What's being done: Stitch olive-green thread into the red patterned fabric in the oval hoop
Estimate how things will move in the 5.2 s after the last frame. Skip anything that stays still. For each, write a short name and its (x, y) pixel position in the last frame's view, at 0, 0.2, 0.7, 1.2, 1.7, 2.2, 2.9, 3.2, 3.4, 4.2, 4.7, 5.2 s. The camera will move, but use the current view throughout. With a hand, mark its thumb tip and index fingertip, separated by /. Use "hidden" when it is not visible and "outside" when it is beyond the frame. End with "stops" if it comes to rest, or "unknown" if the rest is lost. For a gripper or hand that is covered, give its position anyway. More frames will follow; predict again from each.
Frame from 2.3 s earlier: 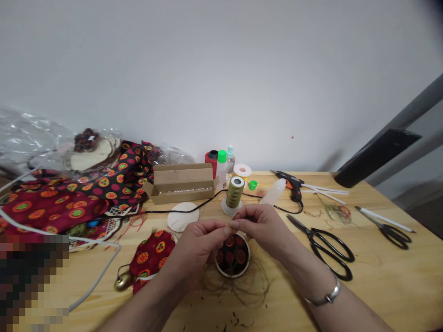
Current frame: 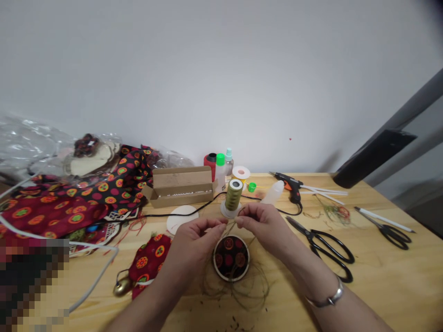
left hand: (230, 225)/(231, 230) (229, 225)/(229, 229) (237, 242)/(243, 251) (234, 244)/(237, 251) (207, 222)/(208, 206) unknown
right hand: (237, 220)/(239, 224) (238, 218)/(241, 222) (237, 214)/(239, 222) (236, 216)/(240, 222) (234, 219)/(239, 224) (229, 227)/(232, 232) (230, 225)/(236, 229) (230, 228)/(236, 230) (230, 230)/(236, 231) (231, 220)/(234, 231) (227, 224)/(233, 229) (226, 227)/(228, 227)

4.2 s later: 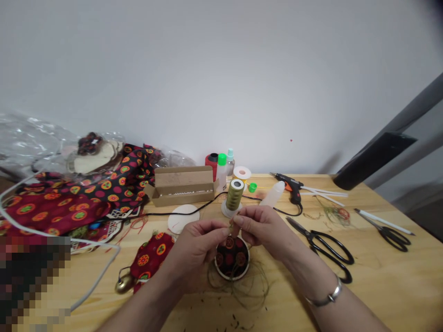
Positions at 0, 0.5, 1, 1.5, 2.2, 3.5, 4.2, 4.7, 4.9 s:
olive-green thread strands: (231, 228) (231, 230) (229, 231) (231, 232) (231, 228) (224, 222) (219, 223) (220, 225) (226, 224)
left hand: (232, 231)/(233, 234) (234, 232)/(238, 233) (232, 232)/(236, 235) (235, 233)/(238, 238) (230, 227)/(234, 232) (223, 218)/(224, 223) (217, 215)/(214, 220) (219, 216)/(215, 220) (225, 220)/(225, 226)
right hand: (233, 219)/(235, 230) (229, 223)/(234, 228) (228, 226)/(230, 226) (231, 231)/(233, 228) (233, 224)/(230, 221) (228, 222)/(228, 228) (213, 276)/(211, 285) (233, 297)/(218, 312) (232, 213)/(234, 210)

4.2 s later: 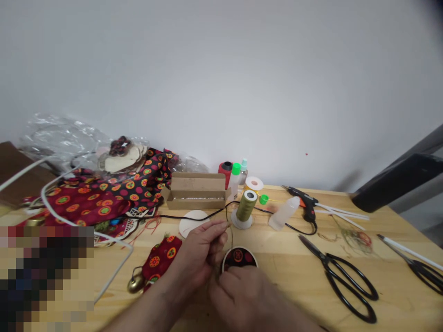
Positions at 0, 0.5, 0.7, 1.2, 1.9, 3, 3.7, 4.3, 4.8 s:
olive-green thread strands: (230, 232) (232, 234) (239, 234) (238, 236) (244, 238) (246, 238) (243, 237) (242, 237) (244, 240)
left hand: (230, 224)/(226, 228) (231, 225)/(227, 229) (238, 230)/(237, 237) (240, 234)/(243, 238) (246, 239)/(248, 240) (247, 241)/(249, 240) (244, 238)/(248, 238) (245, 239)/(248, 242) (245, 239)/(250, 241)
right hand: (222, 288)/(219, 298) (249, 314)/(233, 328) (246, 224)/(247, 221) (238, 233)/(239, 231) (245, 230)/(246, 235) (245, 230)/(246, 236) (242, 234)/(245, 235) (241, 234)/(243, 234) (245, 234)/(246, 240)

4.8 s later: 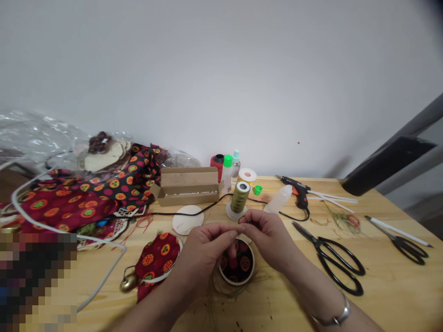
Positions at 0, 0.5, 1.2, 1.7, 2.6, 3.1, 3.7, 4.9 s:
olive-green thread strands: (237, 231) (236, 226) (244, 229) (266, 220) (238, 228) (236, 232) (236, 234) (227, 229)
left hand: (238, 231)/(243, 232) (230, 227)/(236, 227) (243, 246)/(247, 265) (225, 225)/(226, 231) (238, 232)/(243, 220) (237, 233)/(240, 233) (238, 234)/(240, 238) (226, 219)/(227, 225)
right hand: (238, 226)/(240, 232) (244, 216)/(243, 221) (248, 208)/(252, 218) (283, 187)/(286, 196) (237, 225)/(241, 230) (236, 226)/(240, 231) (233, 229)/(240, 231) (231, 235)/(234, 252)

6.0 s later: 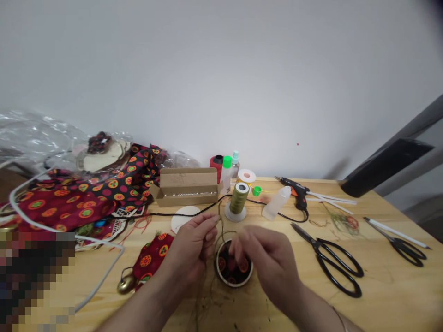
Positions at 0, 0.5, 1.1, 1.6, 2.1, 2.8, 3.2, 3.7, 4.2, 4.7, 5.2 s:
olive-green thread strands: (222, 226) (227, 229) (232, 228) (234, 228) (236, 229) (234, 229) (232, 229) (233, 230) (235, 228) (242, 230) (263, 232)
left hand: (222, 216)/(218, 220) (232, 226)/(231, 232) (234, 228)/(237, 230) (236, 230)/(238, 226) (237, 232)/(242, 225) (234, 228)/(237, 229) (235, 228)/(237, 230) (235, 228)/(237, 235) (231, 227)/(235, 226) (243, 248)/(248, 265) (255, 299)/(252, 323)
right hand: (245, 237)/(246, 270) (226, 228)/(228, 224) (231, 224)/(233, 228) (235, 223)/(238, 231) (237, 222)/(240, 230) (236, 222)/(233, 226) (232, 227)/(235, 230) (235, 225)/(237, 231) (244, 216)/(244, 223) (244, 213)/(245, 220) (272, 193)/(273, 203)

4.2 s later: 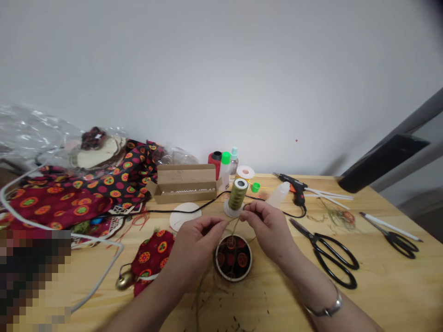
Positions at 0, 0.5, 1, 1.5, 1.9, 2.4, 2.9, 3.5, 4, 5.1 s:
olive-green thread strands: (234, 224) (241, 226) (262, 227) (253, 226) (234, 228) (233, 229) (234, 230) (234, 232) (229, 224) (221, 221)
left hand: (230, 223)/(233, 222) (242, 244)/(247, 260) (254, 293)/(251, 316) (236, 240)/(228, 270) (226, 223)/(229, 202) (234, 232)/(240, 215) (233, 228)/(238, 227) (234, 230)/(239, 234) (228, 220)/(229, 226) (218, 213)/(216, 216)
right hand: (243, 212)/(242, 219) (243, 209)/(244, 216) (271, 189)/(272, 198) (257, 198)/(259, 208) (236, 220)/(238, 227) (234, 222)/(236, 230) (232, 222)/(236, 227) (230, 224)/(237, 227) (236, 215)/(230, 217) (221, 274)/(219, 282)

